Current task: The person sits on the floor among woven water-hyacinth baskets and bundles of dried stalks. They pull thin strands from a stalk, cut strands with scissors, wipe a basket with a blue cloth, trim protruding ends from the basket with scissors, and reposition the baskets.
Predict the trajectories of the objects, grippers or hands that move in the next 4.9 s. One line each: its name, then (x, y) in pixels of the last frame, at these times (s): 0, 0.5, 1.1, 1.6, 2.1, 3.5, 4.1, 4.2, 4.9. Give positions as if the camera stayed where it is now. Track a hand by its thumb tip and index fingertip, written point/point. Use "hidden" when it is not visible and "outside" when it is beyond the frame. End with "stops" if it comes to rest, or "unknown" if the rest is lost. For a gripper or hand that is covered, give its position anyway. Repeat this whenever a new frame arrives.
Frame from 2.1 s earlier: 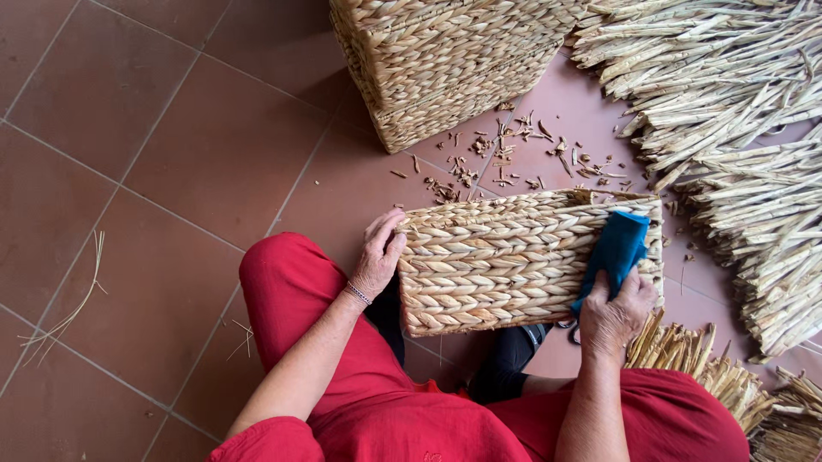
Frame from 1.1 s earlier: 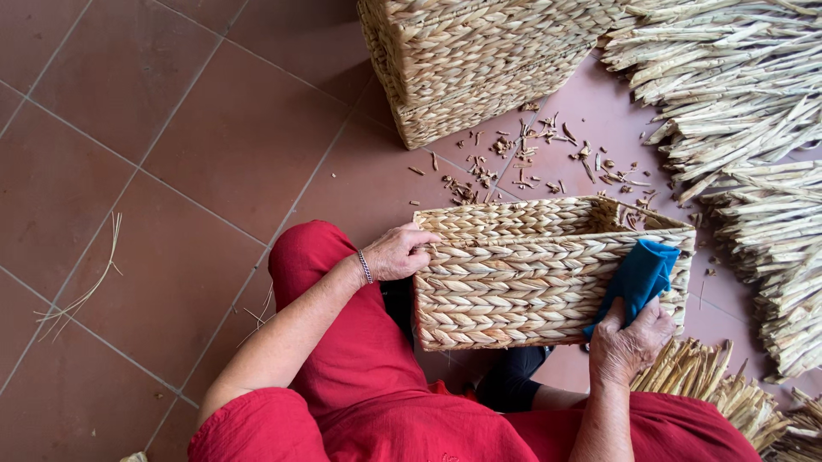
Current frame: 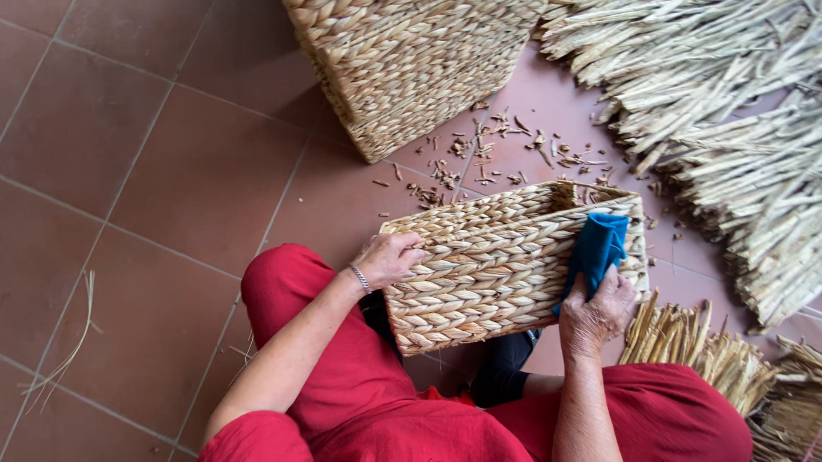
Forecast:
left hand: (422, 254)/(419, 248) (436, 239)/(423, 242) (432, 251)/(430, 240) (498, 235)/(483, 233) (502, 229)/(487, 230) (427, 188)/(416, 205) (421, 216)/(416, 218) (412, 212)/(407, 217) (407, 193)/(405, 200)
right hand: (581, 276)/(612, 263) (564, 277)/(586, 256) (599, 278)/(631, 266) (569, 280)/(597, 265) (617, 273)/(644, 256) (604, 321)/(620, 301) (592, 247)/(624, 227) (590, 243)/(621, 223) (580, 212)/(600, 186)

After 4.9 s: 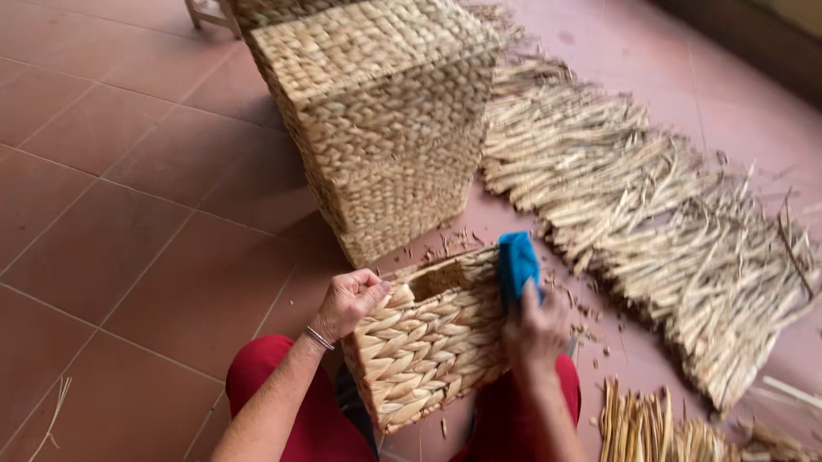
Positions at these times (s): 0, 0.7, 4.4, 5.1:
left hand: (388, 287)/(386, 293) (364, 257)/(361, 280) outside (313, 66)/(267, 86)
right hand: (518, 296)/(527, 275) (540, 292)/(549, 282) (496, 267)/(502, 257) (529, 284)/(535, 275)

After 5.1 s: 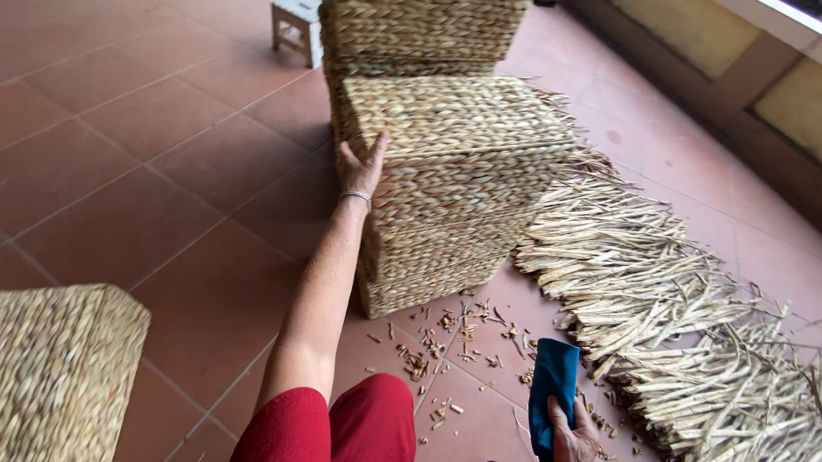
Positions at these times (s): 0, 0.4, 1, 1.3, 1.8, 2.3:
left hand: (392, 131)/(340, 135) (391, 175)/(363, 152) (382, 244)/(358, 203) (354, 165)/(358, 151) (431, 207)/(438, 203) (423, 298)/(414, 329)
right hand: (552, 390)/(558, 380) (555, 371)/(551, 363) (557, 275)/(550, 267) (545, 282)/(537, 276) (544, 302)/(534, 293) (566, 421)/(558, 407)

